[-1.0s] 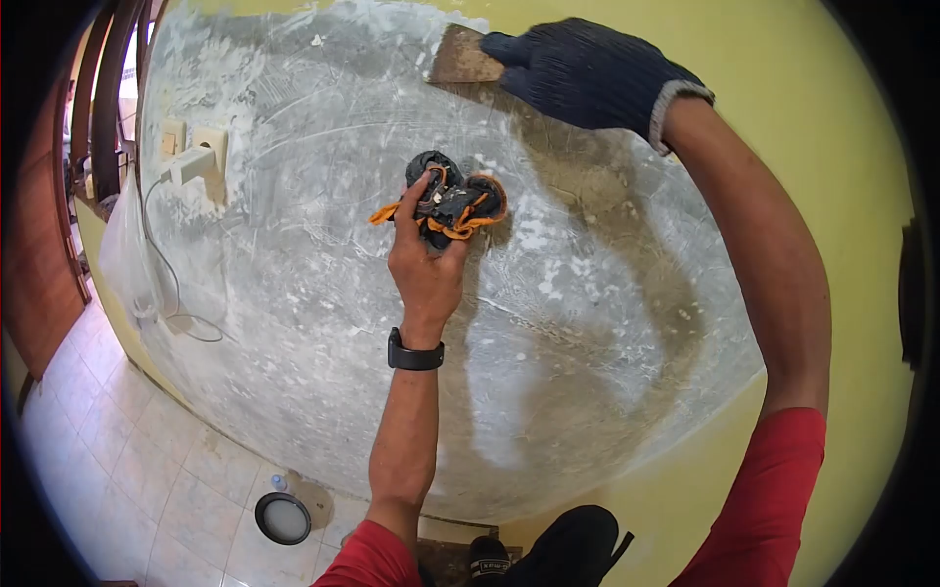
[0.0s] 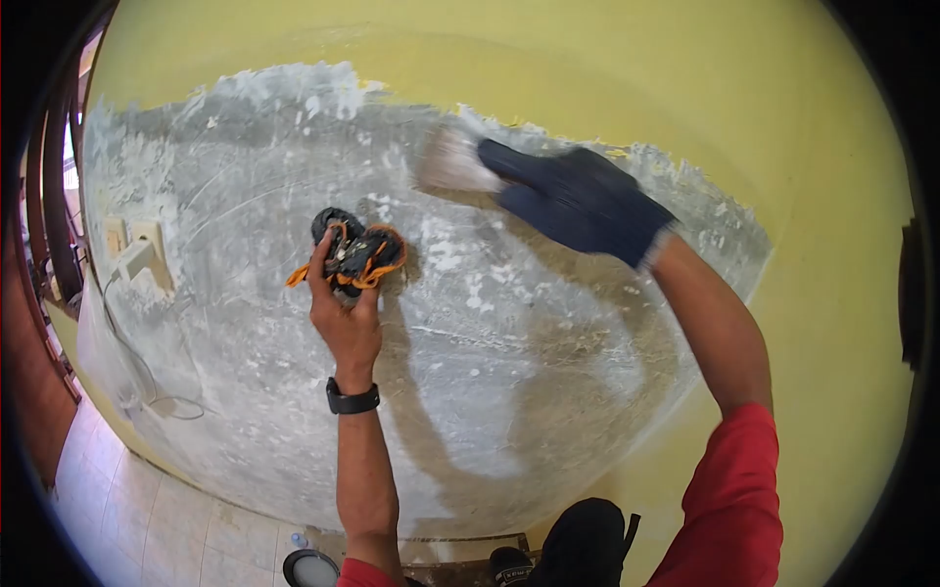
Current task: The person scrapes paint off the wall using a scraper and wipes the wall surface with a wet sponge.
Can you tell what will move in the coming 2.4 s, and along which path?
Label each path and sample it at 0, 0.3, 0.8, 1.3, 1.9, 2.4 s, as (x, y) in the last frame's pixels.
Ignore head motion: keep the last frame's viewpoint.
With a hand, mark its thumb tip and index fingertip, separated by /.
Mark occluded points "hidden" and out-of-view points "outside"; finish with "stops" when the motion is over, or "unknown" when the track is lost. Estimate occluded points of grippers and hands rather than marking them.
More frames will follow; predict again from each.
metal paint scraper: (460, 161) (667, 206) (657, 183) (649, 194) stops
bunched dark cloth with orange trim: (357, 252) (359, 254) (357, 250) (354, 251) (350, 251) (377, 225)
right hand: (508, 194)/(497, 154) (693, 240)/(686, 206) (689, 214)/(675, 179) (683, 220)/(667, 189) (682, 223)/(667, 191) (688, 223)/(677, 192)

